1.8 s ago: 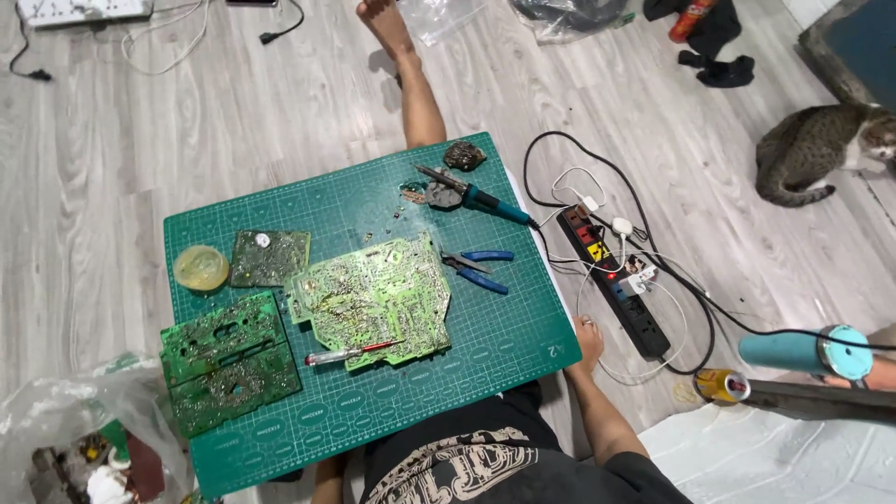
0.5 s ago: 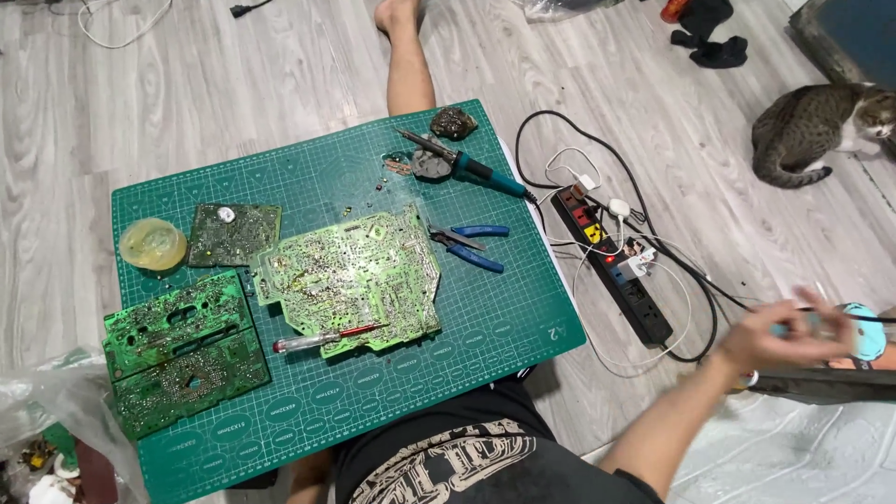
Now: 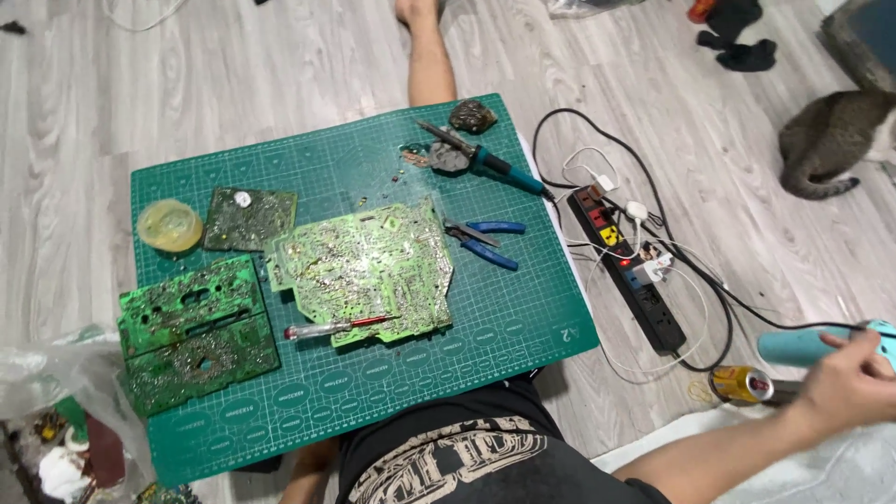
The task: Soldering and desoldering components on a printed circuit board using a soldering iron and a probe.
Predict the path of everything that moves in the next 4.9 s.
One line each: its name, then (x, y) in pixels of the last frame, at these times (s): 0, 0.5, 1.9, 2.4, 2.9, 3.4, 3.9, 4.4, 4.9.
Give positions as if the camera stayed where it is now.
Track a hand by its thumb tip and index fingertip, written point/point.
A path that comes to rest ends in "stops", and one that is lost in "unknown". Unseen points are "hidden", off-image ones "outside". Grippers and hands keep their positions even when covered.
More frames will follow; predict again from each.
teal-handled soldering iron: (480, 157) (480, 157) (480, 157) (482, 154) (485, 160) (472, 168) (479, 169) (489, 166) (501, 160)
red and clear tester screwdriver: (339, 326) (339, 326) (339, 326) (339, 326) (347, 328) (357, 323) (380, 349) (407, 369) (394, 370)
curved metal tweezers: (473, 234) (473, 234) (473, 234) (473, 234) (473, 234) (473, 234) (473, 234) (473, 234) (412, 234)
right hand: (878, 336)/(842, 350) (872, 365)/(854, 347) (487, 175)/(508, 121) (491, 182)/(500, 154) (498, 181)/(500, 160) (489, 186)/(486, 167) (494, 189)/(489, 171) (503, 187)/(502, 169) (514, 182)/(515, 163)

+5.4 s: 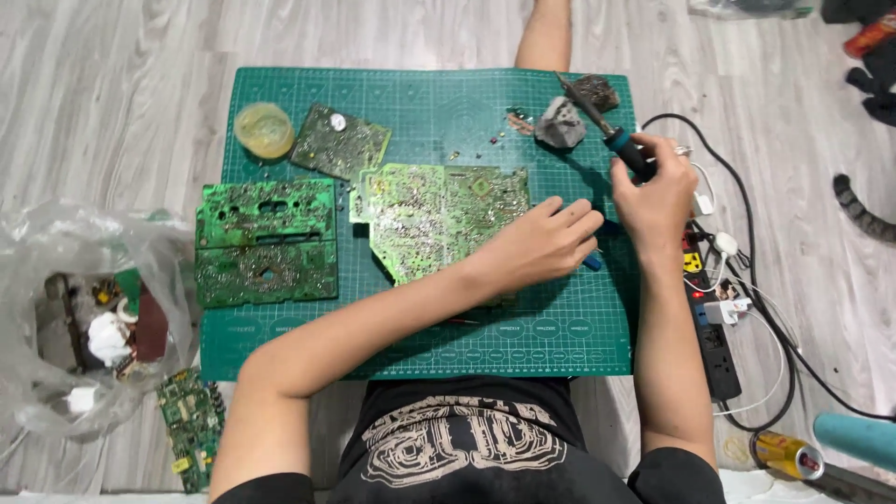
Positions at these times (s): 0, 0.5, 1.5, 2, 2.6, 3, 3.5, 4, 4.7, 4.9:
teal-handled soldering iron: (617, 140) (567, 156) (509, 206) (510, 199) (514, 199) (518, 195) (519, 196) (533, 188) stops
curved metal tweezers: (418, 176) (345, 154) (376, 178) (381, 179) (384, 188) (380, 181) (360, 172) (348, 175) (349, 183) (352, 186)
left hand: (582, 235)/(574, 237) (337, 168)/(330, 166) (357, 177)/(366, 173) (355, 179)/(363, 173) (363, 186)/(368, 181) (361, 182)/(365, 176) (336, 170)/(342, 165) (335, 195)/(342, 168) (351, 234)/(353, 172) (353, 231)/(358, 169)
right hand: (617, 166)/(631, 143) (581, 165)/(578, 144) (528, 195)/(521, 192) (535, 196)/(523, 183) (538, 191)/(526, 181) (540, 189)/(529, 179) (539, 191)/(532, 181) (556, 184)/(546, 170) stops

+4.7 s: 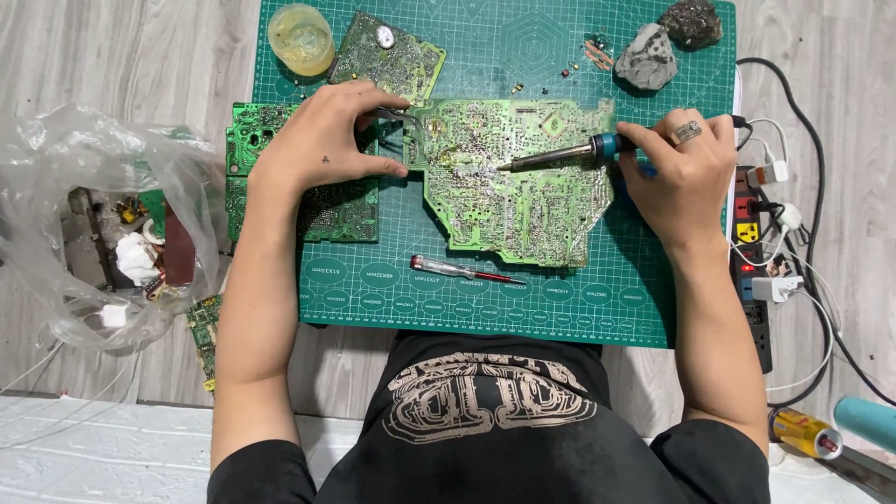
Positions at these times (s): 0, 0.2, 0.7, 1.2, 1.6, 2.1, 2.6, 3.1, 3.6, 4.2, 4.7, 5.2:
curved metal tweezers: (398, 115) (400, 118) (401, 100) (399, 101) (399, 102) (399, 102) (400, 104) (403, 106) (426, 115) stops
left hand: (398, 176)/(405, 102) (401, 173)/(412, 99) (409, 139)/(401, 84) (407, 130)/(394, 90) (406, 130)/(392, 91) (406, 131)/(393, 90) (404, 126)/(398, 88) (403, 123)/(401, 85) (415, 116)/(417, 107) (418, 124)/(418, 105) stops

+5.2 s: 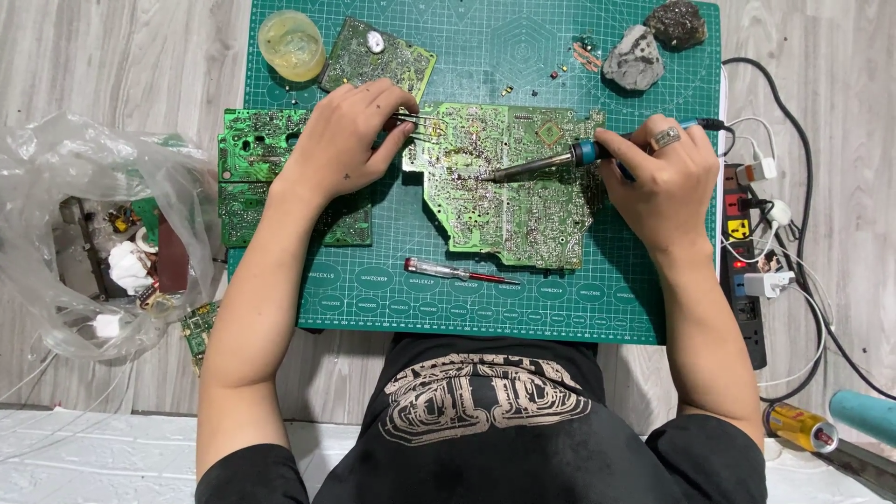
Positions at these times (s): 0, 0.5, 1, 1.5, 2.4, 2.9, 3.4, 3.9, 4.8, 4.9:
teal-handled soldering iron: (584, 153) (587, 151) (573, 158) (564, 161) (571, 158) (571, 158) (573, 157) (591, 150) stops
right hand: (615, 147)/(603, 133) (615, 145)/(604, 130) (601, 150)/(592, 138) (587, 152)/(583, 141) (599, 154)/(586, 141) (602, 152)/(588, 141) (602, 155)/(589, 141) (621, 147)/(608, 134) stops

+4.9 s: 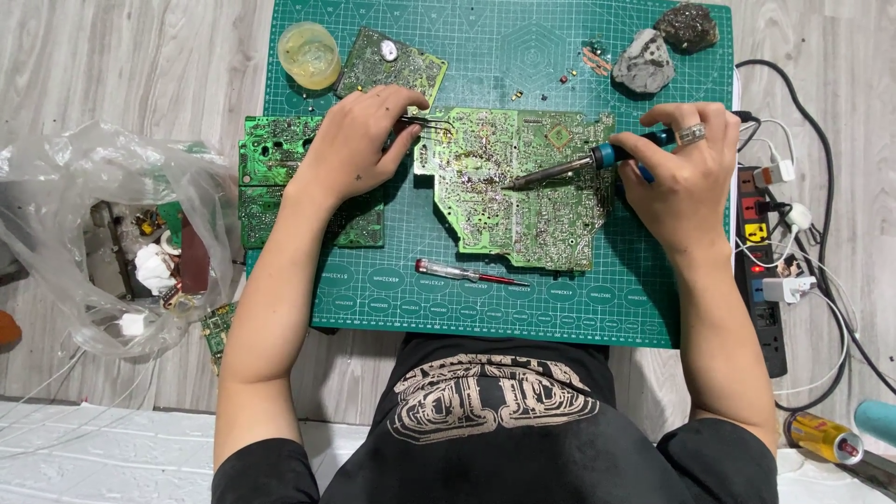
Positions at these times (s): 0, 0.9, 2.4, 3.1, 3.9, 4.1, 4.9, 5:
teal-handled soldering iron: (602, 155) (606, 157) (620, 159) (630, 158) (602, 146) (603, 141) (623, 126) (615, 134)
curved metal tweezers: (424, 122) (425, 122) (424, 124) (421, 126) (406, 92) (405, 84) (365, 4) (367, 8)
left hand: (414, 127)/(420, 101) (414, 129)/(420, 102) (412, 129)/(416, 112) (411, 132)/(414, 115) (401, 102)/(405, 89) (394, 95)/(394, 83) (361, 33)/(378, 25) (366, 33)/(379, 25)
right hand: (634, 153)/(618, 138) (629, 150)/(621, 140) (645, 152)/(636, 142) (658, 153)/(646, 138) (624, 151)/(622, 133) (626, 152)/(624, 127) (634, 147)/(643, 117) (634, 150)/(636, 123)

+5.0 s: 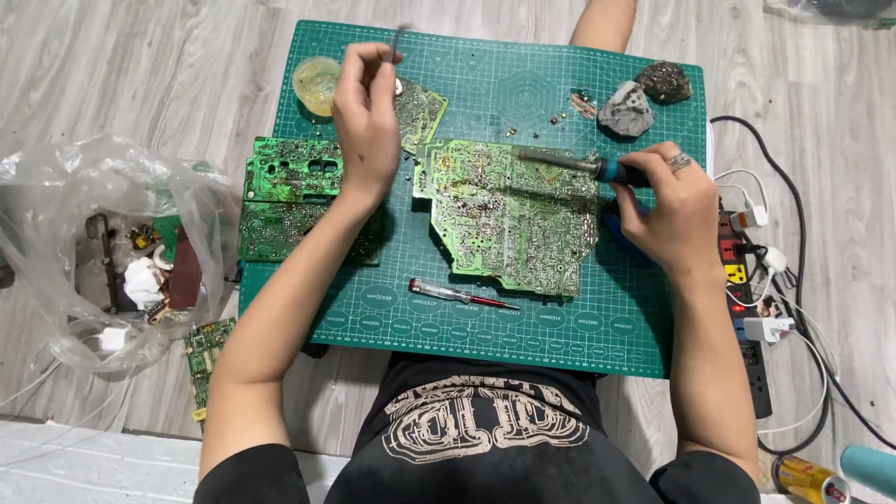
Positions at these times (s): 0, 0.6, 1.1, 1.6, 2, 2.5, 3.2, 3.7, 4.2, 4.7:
teal-handled soldering iron: (606, 169) (576, 183) (565, 187) (566, 190) (570, 187) (567, 194) (572, 188) (577, 191) stops
curved metal tweezers: (393, 49) (423, 134) (434, 146) (438, 142) stops
left hand: (390, 70)/(403, 64) (411, 134)/(412, 127) (425, 149)/(424, 140) (428, 143)/(427, 134) stops
right hand: (624, 185)/(625, 160) (613, 190)/(594, 168) (604, 186)/(582, 173) (607, 190)/(581, 174) (610, 190)/(583, 173) (607, 195)/(583, 178) stops

